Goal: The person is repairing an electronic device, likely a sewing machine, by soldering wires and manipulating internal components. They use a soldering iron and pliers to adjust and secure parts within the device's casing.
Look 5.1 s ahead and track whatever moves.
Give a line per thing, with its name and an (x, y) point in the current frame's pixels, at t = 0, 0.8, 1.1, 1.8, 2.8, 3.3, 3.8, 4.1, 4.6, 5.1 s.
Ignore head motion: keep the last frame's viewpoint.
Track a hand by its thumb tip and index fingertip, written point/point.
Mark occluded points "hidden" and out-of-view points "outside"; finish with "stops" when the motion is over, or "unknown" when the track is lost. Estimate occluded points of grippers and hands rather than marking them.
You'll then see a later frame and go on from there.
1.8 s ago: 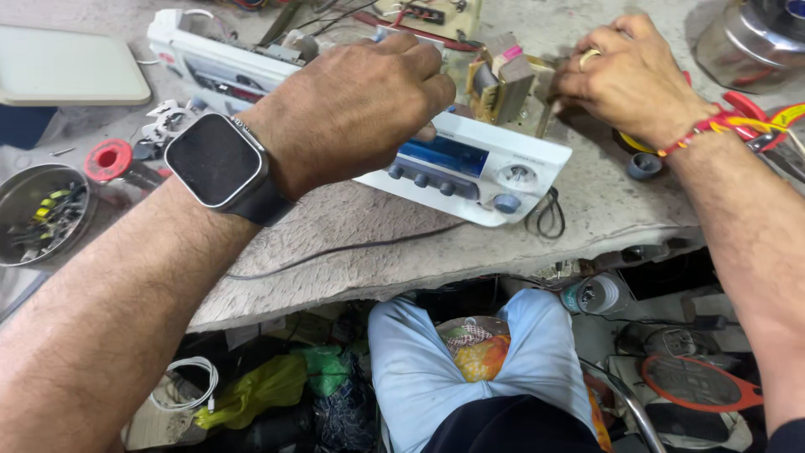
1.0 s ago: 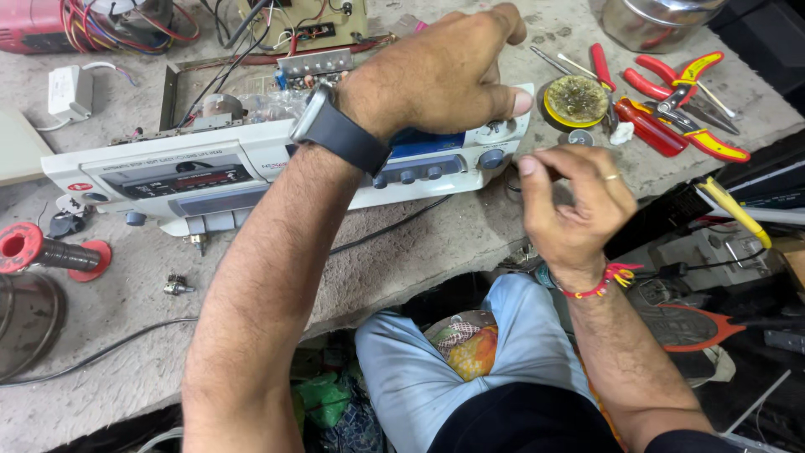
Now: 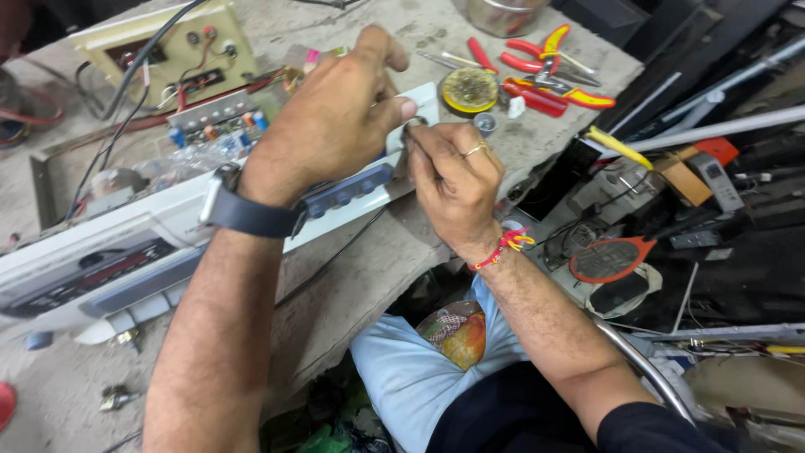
white cassette player with open chassis: (201, 214) (199, 193) (205, 195) (197, 208) stops
red-handled needle-nose pliers: (543, 65) (543, 65) (548, 78) (566, 127) (438, 146) (526, 105) (449, 215) (441, 206) (431, 197) (423, 195)
left hand: (407, 107)/(395, 63) (411, 97)/(403, 47) (419, 97)/(413, 47) (416, 100)/(406, 49) (414, 100)/(404, 49) (413, 100)/(405, 49) (418, 103)/(407, 49) (420, 101)/(406, 49) stops
right hand: (419, 145)/(424, 126) (583, 57)/(600, 45) unknown

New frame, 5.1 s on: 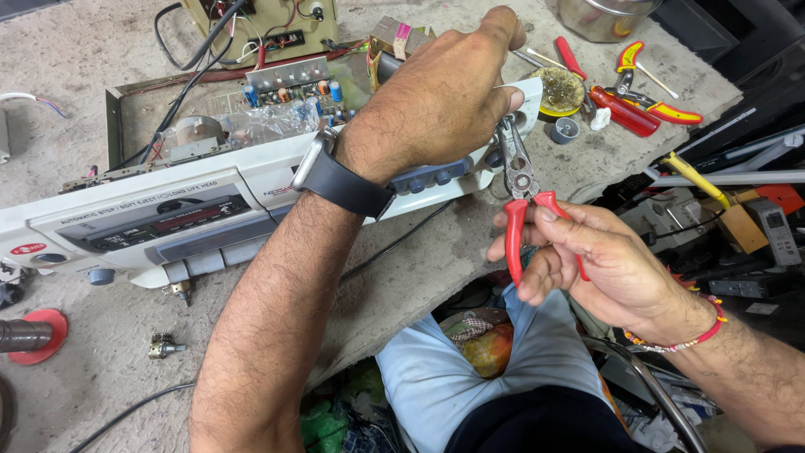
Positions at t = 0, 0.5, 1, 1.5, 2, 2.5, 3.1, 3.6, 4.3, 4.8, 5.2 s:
red-handled needle-nose pliers: (526, 196) (534, 192) (549, 191) (542, 189) (549, 212) (542, 193) (535, 189) (535, 191) (514, 200) (544, 192) (540, 193)
left hand: (520, 95)/(515, 36) (518, 95)/(512, 42) (522, 95)/(518, 36) (518, 92)/(517, 26) (518, 92)/(514, 30) (516, 94)/(513, 35) (519, 95)/(518, 37) (514, 95)/(517, 29) (516, 93)/(517, 25) (514, 91)/(509, 30) (518, 88)/(522, 10)
right hand: (549, 211)/(504, 219) (582, 233)/(496, 198) (570, 219)/(521, 201) (542, 247)/(532, 180) (568, 261)/(515, 209) (587, 250)/(516, 210) (564, 234)/(509, 205) (550, 212)/(508, 200) (539, 271)/(486, 200) (575, 254)/(523, 199) (573, 254)/(525, 217)

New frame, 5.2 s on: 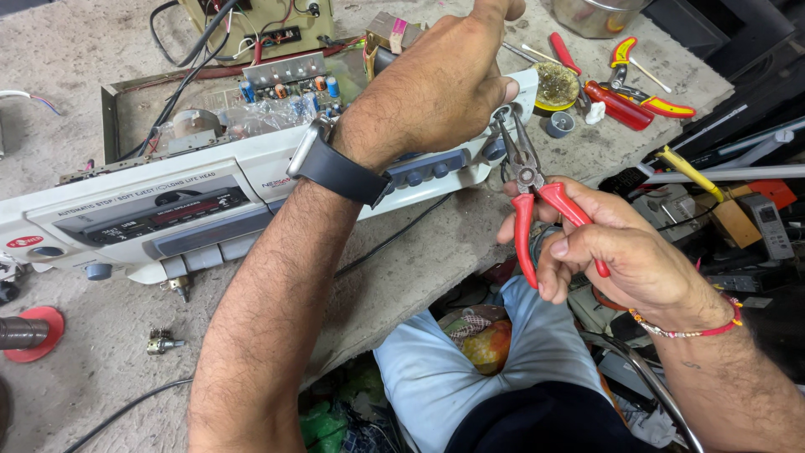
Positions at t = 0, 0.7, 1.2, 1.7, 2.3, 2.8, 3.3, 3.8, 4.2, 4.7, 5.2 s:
left hand: (510, 83)/(512, 5) (509, 88)/(508, 9) (512, 87)/(510, 11) (514, 86)/(515, 10) (516, 83)/(515, 9) (514, 84)/(511, 20) (516, 87)/(512, 26) (514, 89)/(510, 40) (512, 85)/(511, 29) (511, 81)/(505, 31) (511, 80)/(504, 30)
right hand: (567, 247)/(519, 212) (558, 237)/(518, 213) (561, 230)/(519, 213) (570, 215)/(507, 195) (536, 248)/(508, 218) (544, 240)/(513, 223) (558, 224)/(519, 200) (576, 206)/(519, 191) (515, 229)/(558, 169) (525, 234)/(567, 158) (514, 238)/(553, 164)

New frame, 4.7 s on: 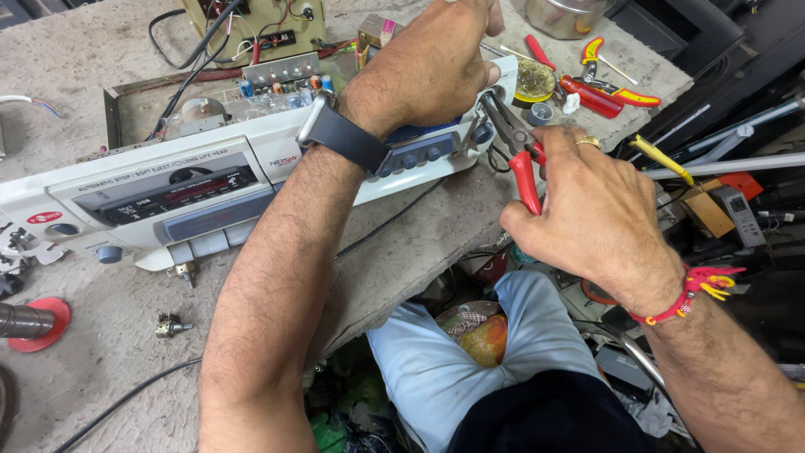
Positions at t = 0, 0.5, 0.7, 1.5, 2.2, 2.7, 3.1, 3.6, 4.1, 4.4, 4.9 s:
red-handled needle-nose pliers: (523, 154) (517, 157) (526, 153) (530, 154) (526, 151) (527, 194) (530, 178) (531, 169) (524, 166) (558, 165) (528, 180)
left hand: (496, 71)/(489, 25) (496, 70)/(488, 25) (493, 70)/(488, 29) (497, 74)/(487, 36) (494, 78)/(484, 36) (497, 74)/(489, 35) (495, 76)/(484, 36) (472, 94)/(483, 36) (467, 90)/(482, 31) (468, 88)/(483, 22) (466, 82)/(477, 20)
right hand: (514, 209)/(550, 139) (505, 215)/(538, 146) (512, 210)/(535, 146) (519, 206)/(540, 143) (599, 155)/(516, 175) (523, 249)/(525, 175) (511, 232)/(521, 163) (518, 220)/(529, 150) (514, 214)/(522, 146) (580, 218)/(529, 167) (530, 232)/(528, 164)

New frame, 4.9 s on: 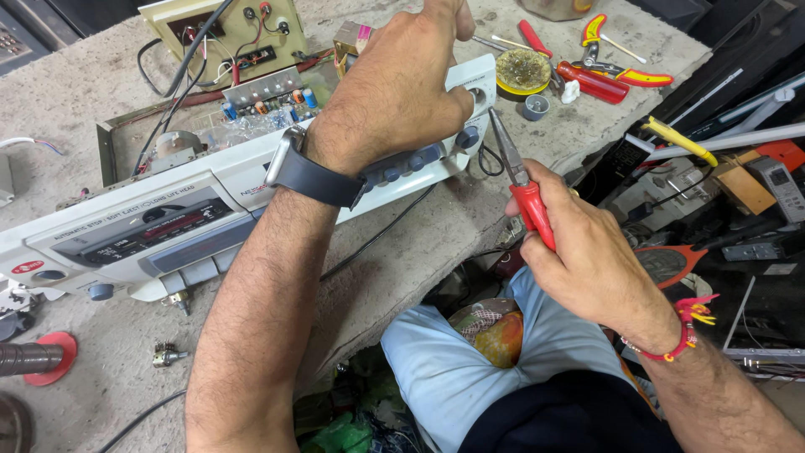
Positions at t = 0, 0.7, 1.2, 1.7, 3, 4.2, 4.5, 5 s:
red-handled needle-nose pliers: (523, 186) (508, 176) (502, 172) (504, 170) (529, 138) (576, 150) stops
left hand: (450, 87)/(456, 21) (461, 93)/(460, 37) (462, 94)/(465, 42) (459, 96)/(463, 48) (438, 103)/(453, 35) (455, 98)/(462, 11) (450, 98)/(461, 11) (449, 94)/(462, 20)
right hand: (528, 241)/(522, 169) (553, 220)/(498, 193) (548, 215)/(491, 189) (547, 216)/(499, 194) (534, 135)/(539, 128) (470, 118)/(481, 114) (463, 116)/(477, 109) (466, 106)/(476, 106)

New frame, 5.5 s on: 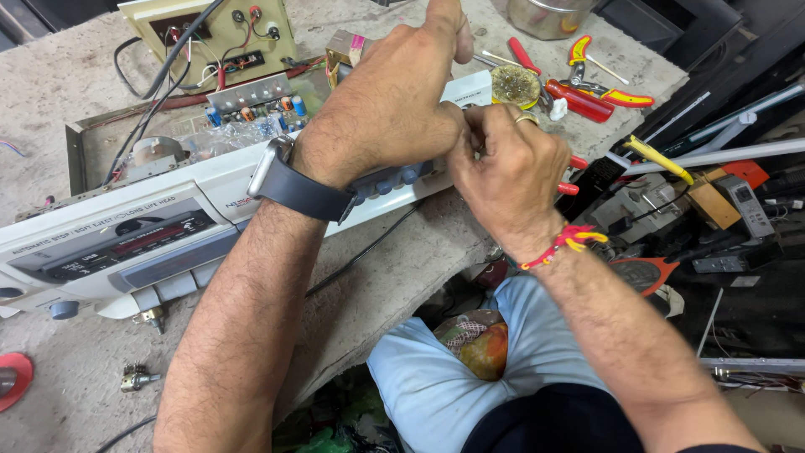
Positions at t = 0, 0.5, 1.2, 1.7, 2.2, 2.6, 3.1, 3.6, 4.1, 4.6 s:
white cassette player with open chassis: (223, 186) (235, 185) (236, 179) (233, 181) (227, 186) (236, 185) (237, 188) (241, 191) stops
red-handled needle-nose pliers: (569, 171) (569, 171) (569, 171) (569, 171) (543, 166) (528, 163) (553, 221) (519, 193) (510, 187) (513, 185)
left hand: (443, 111)/(457, 36) (439, 111)/(452, 43) (435, 112)/(454, 46) (436, 112)/(454, 47) (433, 108)/(453, 44) (436, 109)/(459, 48) (474, 93)/(462, 41) (477, 92)/(464, 33) (479, 91)/(467, 33) (478, 95)/(469, 52)
right hand: (459, 125)/(476, 128) (469, 157)/(481, 130) (466, 130)/(472, 116) (465, 122)/(476, 126) (500, 143)/(498, 135) (525, 188)/(546, 148) (555, 259)/(529, 241) (542, 235)/(515, 233) (532, 226)/(513, 234) (530, 221)/(517, 236)

